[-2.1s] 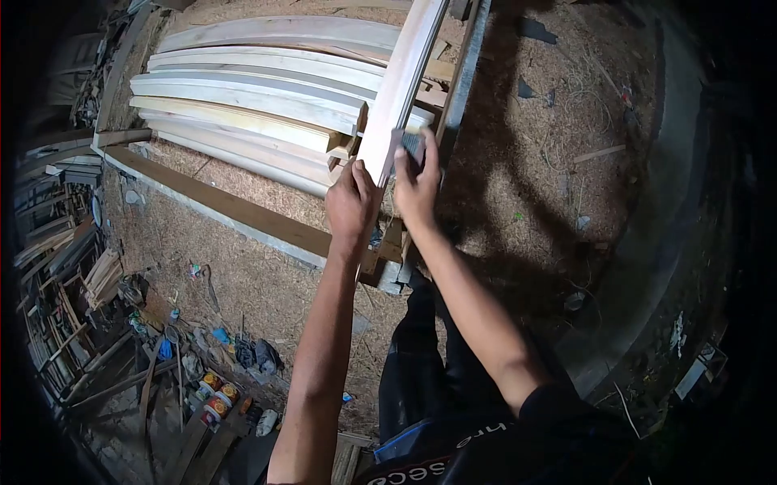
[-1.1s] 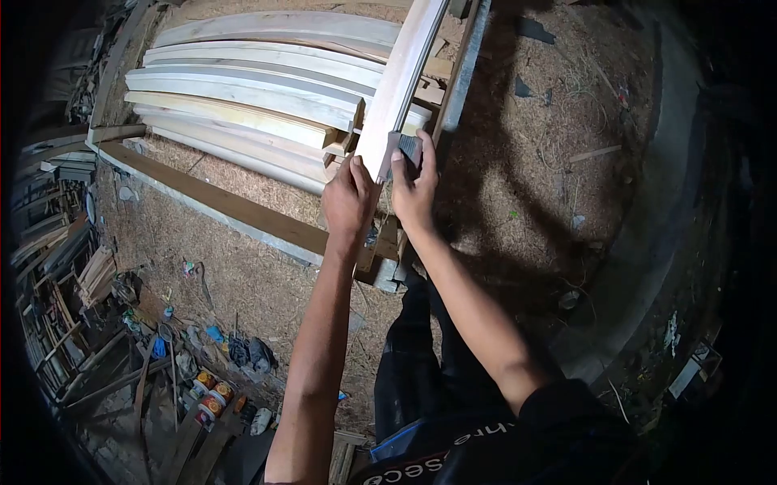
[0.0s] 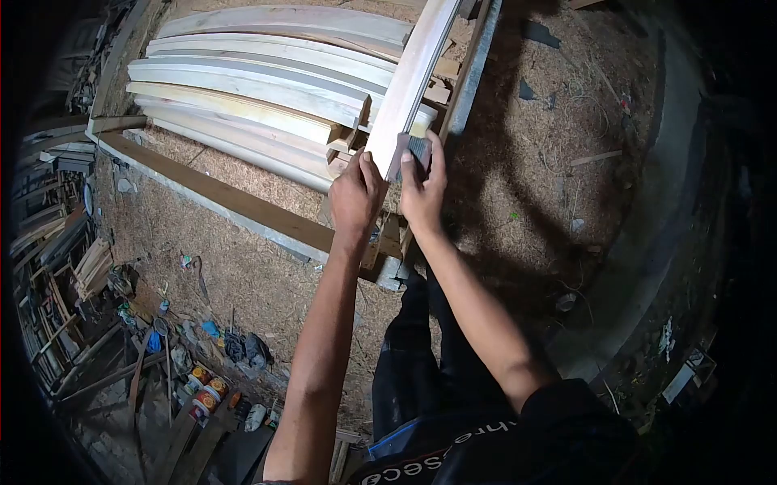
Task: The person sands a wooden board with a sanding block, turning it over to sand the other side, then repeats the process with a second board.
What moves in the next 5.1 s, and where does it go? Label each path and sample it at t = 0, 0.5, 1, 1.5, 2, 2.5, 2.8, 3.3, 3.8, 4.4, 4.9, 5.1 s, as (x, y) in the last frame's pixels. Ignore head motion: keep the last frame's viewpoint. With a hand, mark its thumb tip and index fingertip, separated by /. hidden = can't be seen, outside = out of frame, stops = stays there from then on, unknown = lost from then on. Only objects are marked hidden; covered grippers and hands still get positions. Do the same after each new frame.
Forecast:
dark gray sanding block: (414, 152) (412, 154) (413, 158) (432, 135) (425, 138) (418, 153) (430, 123) (430, 120) (428, 117) (422, 130) (426, 124) (413, 155)
right hand: (406, 152)/(427, 132) (403, 157)/(424, 135) (404, 159)/(426, 138) (425, 134)/(443, 119) (417, 136)/(437, 121) (409, 152)/(429, 132) (422, 123)/(444, 105) (422, 121)/(444, 105) (421, 118)/(444, 100) (413, 133)/(438, 115) (416, 124)/(439, 107) (403, 157)/(425, 136)

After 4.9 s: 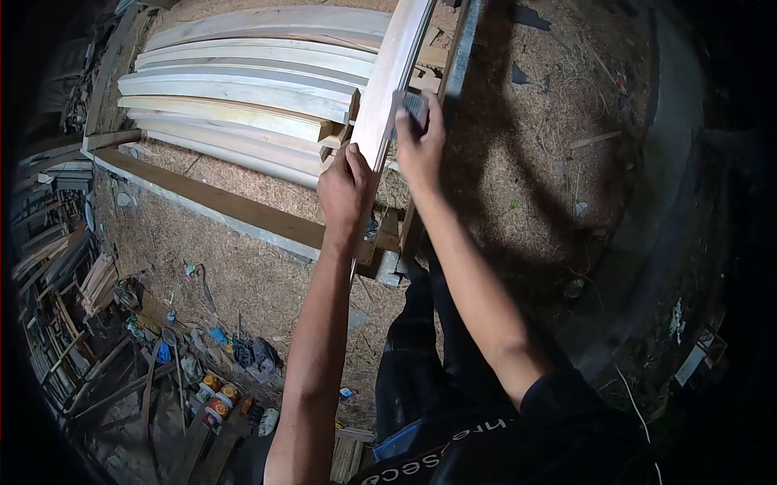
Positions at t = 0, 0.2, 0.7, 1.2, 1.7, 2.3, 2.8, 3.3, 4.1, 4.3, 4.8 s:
dark gray sanding block: (410, 109) (399, 143) (403, 133) (398, 150) (401, 140) (401, 140) (401, 157) (404, 151) (411, 119) (402, 127) (401, 136)
right hand: (400, 110)/(423, 91) (389, 145)/(411, 122) (394, 133)/(413, 115) (391, 149)/(412, 127) (392, 137)/(415, 118) (395, 139)/(418, 118) (391, 157)/(415, 135) (395, 150)/(416, 130) (404, 117)/(420, 101) (397, 131)/(417, 116) (388, 140)/(424, 112)

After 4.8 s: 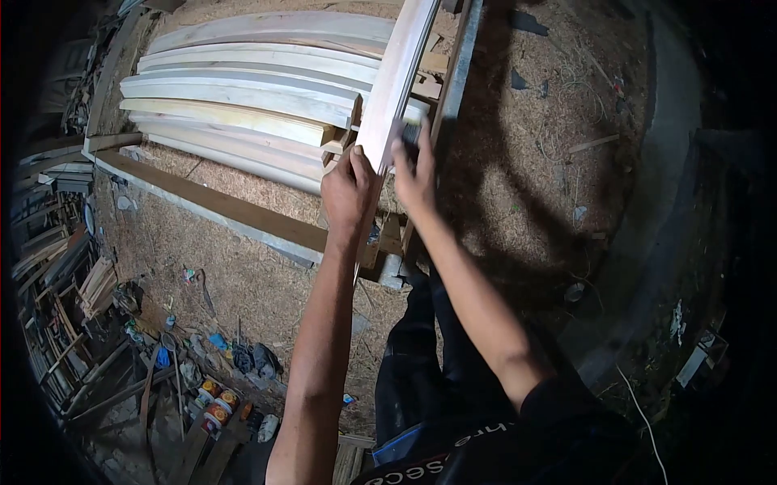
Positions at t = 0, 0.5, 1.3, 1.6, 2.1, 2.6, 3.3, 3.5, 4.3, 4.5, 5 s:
long pale wooden board: (388, 89) (389, 91) (380, 125) (381, 125) (379, 125) (375, 130) (373, 144) (373, 146) (367, 155) (368, 157) (367, 166)
dark gray sanding block: (406, 138) (412, 115) (384, 220) (393, 188) (405, 171) (405, 150) (394, 198) (380, 243) (385, 227) (390, 203) (396, 190)
left hand: (358, 149)/(361, 157) (355, 150)/(357, 158) (339, 234)/(338, 220) (337, 238)/(335, 227) (337, 238)/(336, 226) (336, 238)/(338, 224) (335, 247)/(332, 232) (332, 260)/(330, 243) (331, 264)/(329, 247) (332, 263)/(329, 247) (332, 262)/(333, 252)
right hand: (393, 142)/(428, 115) (401, 116)/(435, 96) (369, 230)/(403, 198) (381, 193)/(415, 166) (390, 179)/(424, 151) (392, 153)/(426, 130) (380, 202)/(413, 174) (366, 249)/(398, 219) (370, 232)/(403, 203) (375, 209)/(407, 179) (381, 196)/(416, 167)

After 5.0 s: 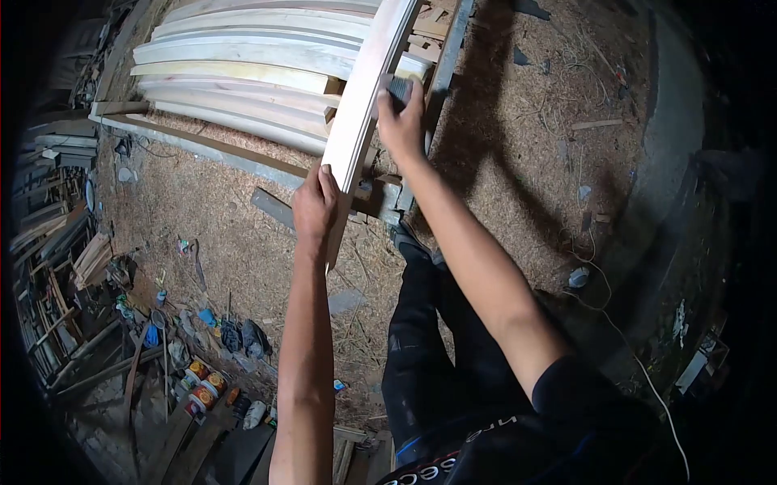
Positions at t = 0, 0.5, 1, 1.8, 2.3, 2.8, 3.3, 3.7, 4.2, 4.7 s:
long pale wooden board: (369, 73) (370, 69) (370, 69) (366, 83) (368, 85) (364, 91) (361, 100) (357, 107) (353, 114) (351, 122)
dark gray sanding block: (396, 92) (394, 97) (385, 124) (381, 123) (372, 151) (361, 183) (353, 207) (357, 193) (352, 206) (351, 209)
left hand: (325, 168)/(327, 165) (326, 166)/(326, 161) (325, 167)/(324, 164) (326, 169)/(328, 163) (326, 167)/(329, 165) (327, 169)/(328, 167) (322, 182)/(326, 163) (319, 196)/(324, 173) (311, 219)/(317, 196) (312, 219)/(320, 198)
right hand: (380, 93)/(417, 75) (376, 98)/(411, 79) (371, 129)/(410, 102) (364, 122)/(396, 104) (358, 152)/(391, 131) (347, 186)/(379, 162) (340, 211)/(375, 186) (342, 197)/(379, 171) (339, 209)/(369, 184) (338, 212)/(367, 187)

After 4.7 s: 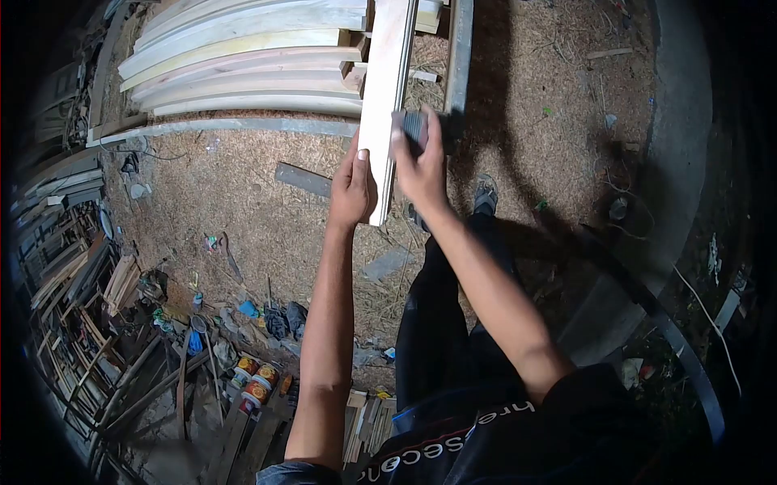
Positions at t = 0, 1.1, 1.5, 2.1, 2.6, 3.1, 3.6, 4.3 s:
long pale wooden board: (390, 44) (389, 53) (387, 48) (385, 69) (385, 85) (388, 71) stops
dark gray sanding block: (409, 130) (403, 171) (399, 201) (398, 185) (407, 185) (402, 204) (401, 185) (398, 217)
left hand: (363, 152)/(366, 131) (359, 151)/(366, 133) (360, 149)/(363, 130) (356, 150)/(361, 135) (362, 152)/(357, 142) stops
right hand: (396, 133)/(422, 106) (391, 178)/(419, 147) (388, 206)/(413, 173) (386, 192)/(416, 158) (398, 188)/(421, 159) (390, 209)/(420, 178) (391, 195)/(415, 165) (386, 219)/(413, 188)

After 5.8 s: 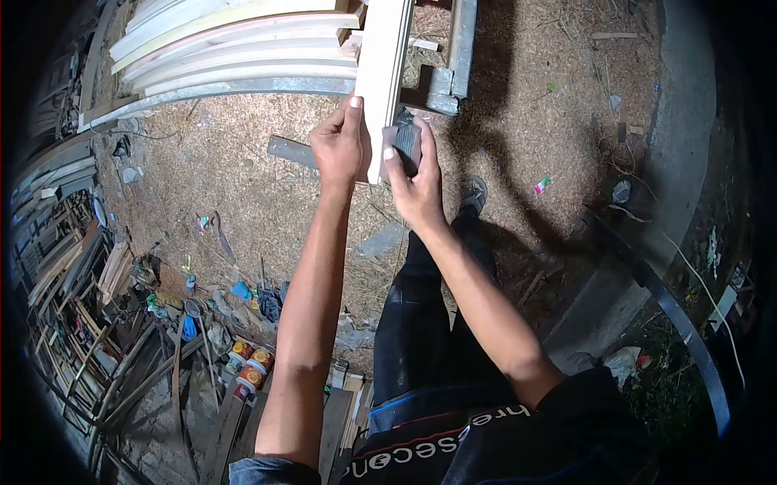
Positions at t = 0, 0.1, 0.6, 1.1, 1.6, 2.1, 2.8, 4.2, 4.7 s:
long pale wooden board: (386, 27) (387, 23) (387, 24) (388, 22) (387, 23) (389, 13) (389, 2) outside outside
dark gray sanding block: (402, 148) (400, 149) (398, 169) (406, 171) (402, 170) (403, 161) (402, 141) (435, 48) (368, 52)
left hand: (358, 100)/(356, 94) (357, 100)/(356, 95) (356, 99)/(354, 91) (358, 100)/(356, 93) (358, 100)/(355, 93) (358, 100)/(353, 92) (357, 101)/(355, 93) (347, 103)/(353, 102) (346, 181)/(350, 168)
right hand: (388, 149)/(416, 116) (387, 152)/(416, 120) (386, 175)/(416, 139) (395, 171)/(421, 143) (390, 173)/(416, 144) (390, 164)/(421, 131) (389, 143)/(421, 111) (428, 25)/(438, 27) (365, 71)/(360, 18)

